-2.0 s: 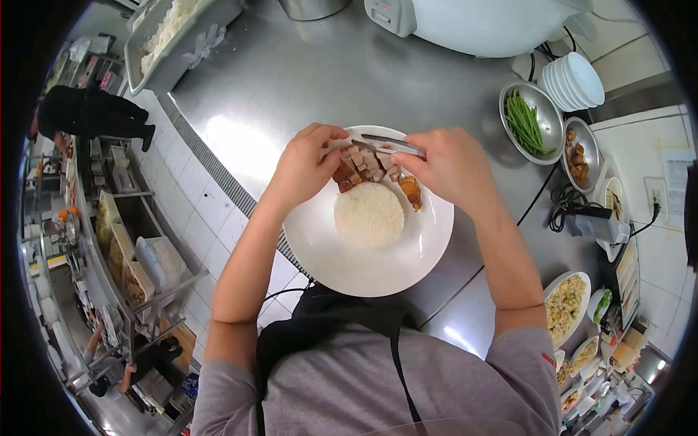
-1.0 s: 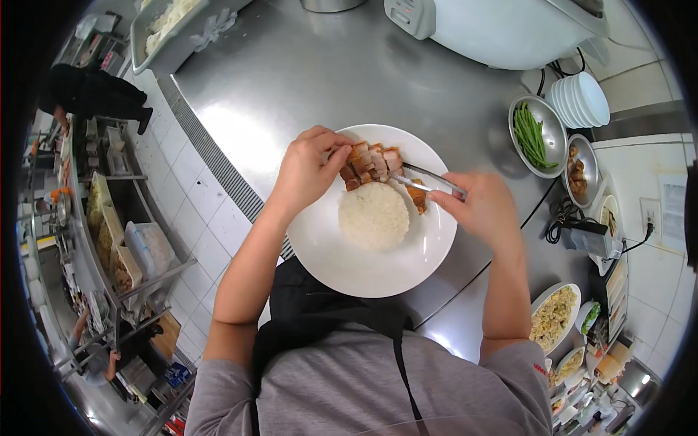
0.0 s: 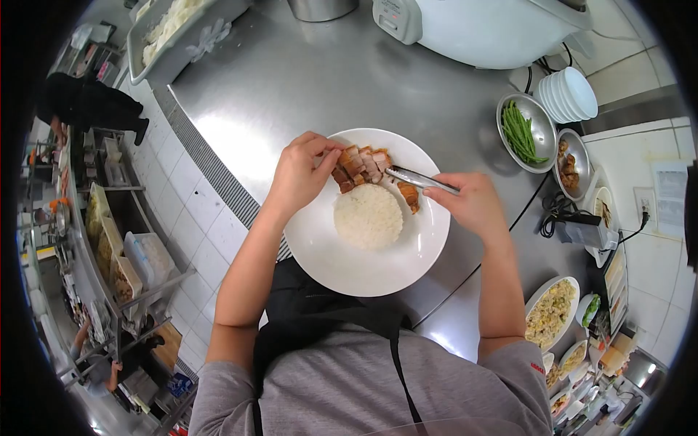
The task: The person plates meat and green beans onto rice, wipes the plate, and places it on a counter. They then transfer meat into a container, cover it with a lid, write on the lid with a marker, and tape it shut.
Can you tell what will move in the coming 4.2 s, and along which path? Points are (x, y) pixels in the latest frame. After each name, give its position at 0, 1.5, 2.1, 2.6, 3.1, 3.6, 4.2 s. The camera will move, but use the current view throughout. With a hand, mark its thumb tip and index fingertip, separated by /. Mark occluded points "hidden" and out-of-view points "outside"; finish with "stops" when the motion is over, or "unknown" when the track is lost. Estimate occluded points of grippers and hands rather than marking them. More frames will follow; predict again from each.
metal tongs: (421, 180) (447, 191) (421, 177) (408, 178) (408, 169) (503, 170) (548, 150)
sliced roast pork: (362, 166) (362, 168) (362, 169) (353, 168) (354, 168) (412, 140) (412, 140)
small golden piece of pork: (409, 195) (409, 195) (384, 160) (371, 158) stops
left hand: (334, 149)/(339, 144) (350, 158)/(355, 149) (348, 157)/(357, 151) (343, 156)/(349, 139) (329, 154)/(333, 144) (268, 171)/(272, 156) (284, 219)/(287, 201)
right hand: (429, 191)/(432, 181) (452, 200)/(466, 194) (427, 190)/(437, 177) (413, 192)/(424, 172) (413, 180)/(419, 164) (508, 189)/(524, 172) (547, 158)/(558, 155)

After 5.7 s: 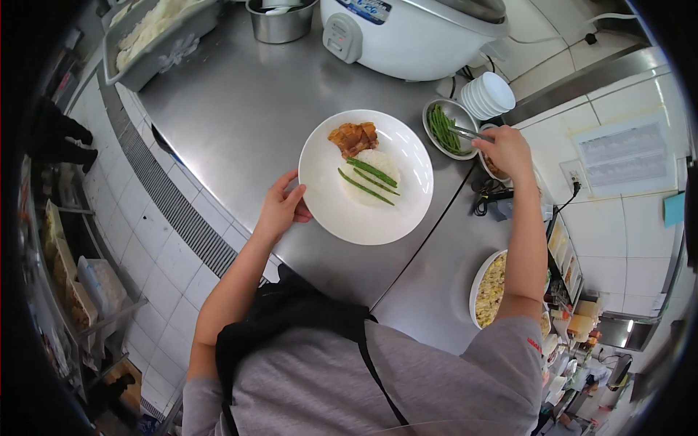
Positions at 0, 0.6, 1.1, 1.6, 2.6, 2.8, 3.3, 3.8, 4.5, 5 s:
large round white plate with rice: (365, 177) (365, 177) (364, 177) (368, 177) (376, 179) (374, 179) (361, 201) (359, 210) (445, 384) (494, 422)
metal tongs: (469, 133) (471, 137) (408, 170) (515, 155) (589, 247) (566, 241) (561, 245) stops
single green bean: hidden hidden (379, 182) (352, 178) stops
left hand: (303, 182)/(302, 169) (302, 183)/(299, 171) (303, 184)/(301, 171) (304, 182)/(302, 172) (320, 204)/(320, 183) (319, 206)/(317, 186) (312, 230)/(308, 207) (308, 230)/(311, 212) (387, 405)/(399, 386) (480, 435)/(488, 422)
right hand: (475, 141)/(482, 134) (480, 146)/(486, 139) (426, 173)/(415, 157) (521, 161)/(532, 152) (589, 255)/(598, 248) (563, 254)/(571, 242) (544, 278)/(556, 266) (414, 404)/(425, 401) (397, 422)/(397, 421) outside

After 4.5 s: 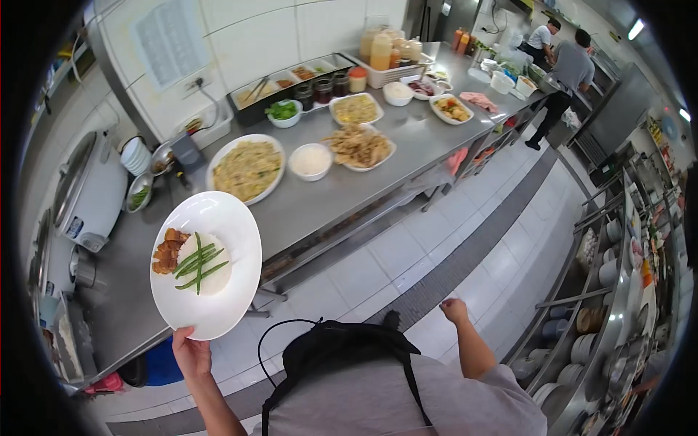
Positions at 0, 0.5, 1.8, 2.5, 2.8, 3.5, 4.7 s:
large round white plate with rice: (206, 265) (457, 170) (449, 129) (448, 122) (447, 119) (437, 126) (439, 126)
pink cloth: (479, 101) (479, 101) (472, 92) (480, 93) (480, 102) (424, 103) (453, 112)
square white bowl of fried tofu: (450, 109) (450, 109) (450, 109) (459, 104) (461, 97) stops
left hand: (188, 324)/(187, 306) (412, 212)/(403, 194) (450, 169)/(435, 169) (446, 160)/(430, 161) (444, 154)/(429, 155) (403, 151)/(391, 151) (405, 146)/(396, 145)
right hand: (441, 302)/(444, 300) (503, 304)/(502, 305) (473, 95)/(469, 88) (474, 100)/(466, 99) (482, 98)/(481, 99) (429, 102)/(425, 102) (446, 107)/(441, 108)

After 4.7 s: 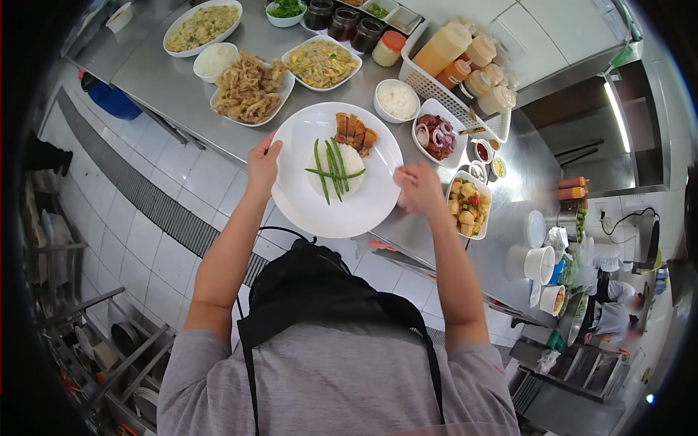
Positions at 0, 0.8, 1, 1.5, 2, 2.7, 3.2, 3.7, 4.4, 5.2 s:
large round white plate with rice: (336, 170) (345, 170) (345, 170) (345, 170) (351, 172) (495, 204) (541, 166) (527, 147) stops
pink cloth: (404, 191) (275, 219) (250, 227) (280, 176) (311, 130) (322, 167) (314, 173) (298, 175) stops
square white bowl of fried tofu: (468, 206) (468, 206) (468, 206) (468, 206) (468, 206) (468, 206) (468, 206) (468, 206) (471, 209) (555, 185)
left hand: (281, 139)/(283, 129) (250, 192)/(255, 170) (249, 177)/(249, 172) (324, 109)/(327, 104) (327, 105)/(319, 119) (342, 144)/(343, 133) (354, 148)/(351, 139) stops
right hand: (401, 174)/(399, 169) (284, 213)/(280, 191) (292, 230)/(283, 213) (380, 252)/(378, 245) (382, 210)/(373, 204) (515, 248)/(502, 239) (544, 192)/(540, 187) (533, 169)/(527, 164) (484, 227)/(476, 220) (552, 189)/(547, 188)

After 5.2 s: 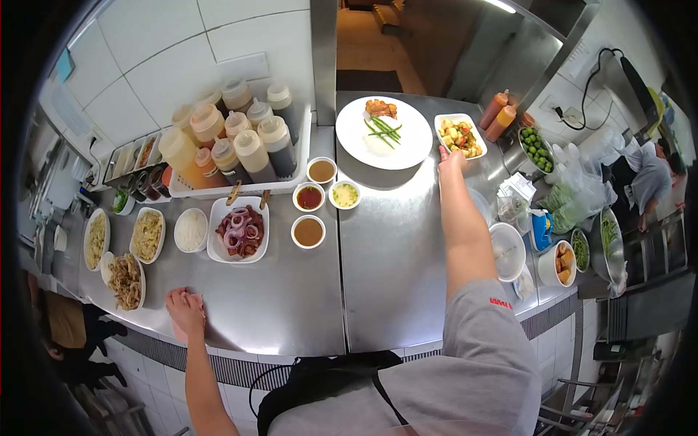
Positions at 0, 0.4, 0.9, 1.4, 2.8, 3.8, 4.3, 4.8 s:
pink cloth: (185, 318) (189, 317) (230, 329) (181, 301) (191, 300) stops
square white bowl of meat and red onion: (239, 230) (239, 230) (239, 230) (244, 244) (408, 201) stops
small white bowl of rice: (191, 230) (191, 230) (191, 230) (191, 230) (192, 224) (399, 281) (458, 242) (466, 189)
serving spoon with brown handle: (264, 201) (264, 201) (264, 201) (264, 201) (442, 119) (438, 113) stops
round clear plastic lid: (479, 207) (479, 207) (479, 207) (479, 207) (479, 207) (489, 179) (562, 244) (452, 305)
left hand: (187, 292)/(182, 287) (182, 294)/(179, 290) (195, 291)/(210, 300) (197, 284)/(185, 269) (212, 226)/(161, 224) (405, 304)/(397, 253) (461, 264)/(476, 215) (459, 210)/(466, 177)
right hand: (458, 147)/(455, 148) (452, 145)/(450, 152) (220, 317)/(217, 314) (261, 264)/(260, 256) (445, 107)/(451, 109) (502, 164)/(507, 156) (588, 242)/(593, 235) (479, 282)/(477, 268)

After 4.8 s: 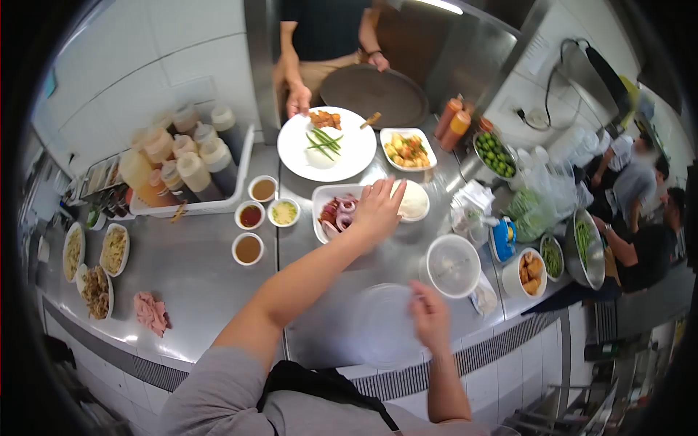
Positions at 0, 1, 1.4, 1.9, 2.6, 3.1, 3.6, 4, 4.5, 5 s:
round clear plastic lid: (387, 324) (285, 317) stops
white paper order slip: hidden outside (361, 101) (495, 179) hidden hidden hidden hidden hidden hidden
white paper tub of meat: hidden hidden hidden hidden (42, 252) (42, 252) (42, 252) (41, 252) (40, 284) (92, 369)
left hand: (397, 223)/(401, 188) (201, 312)/(200, 321) (203, 311)/(203, 322) (204, 309)/(203, 318) (184, 317)/(188, 323) (103, 398)/(108, 401) unknown
right hand: (416, 300)/(412, 285) outside (381, 108)/(377, 93) (493, 182)/(495, 178) (386, 91)/(394, 76) (34, 254)/(40, 251) (35, 265)/(38, 264) (40, 247)/(45, 247) (42, 283)/(45, 286) (96, 369)/(98, 371)

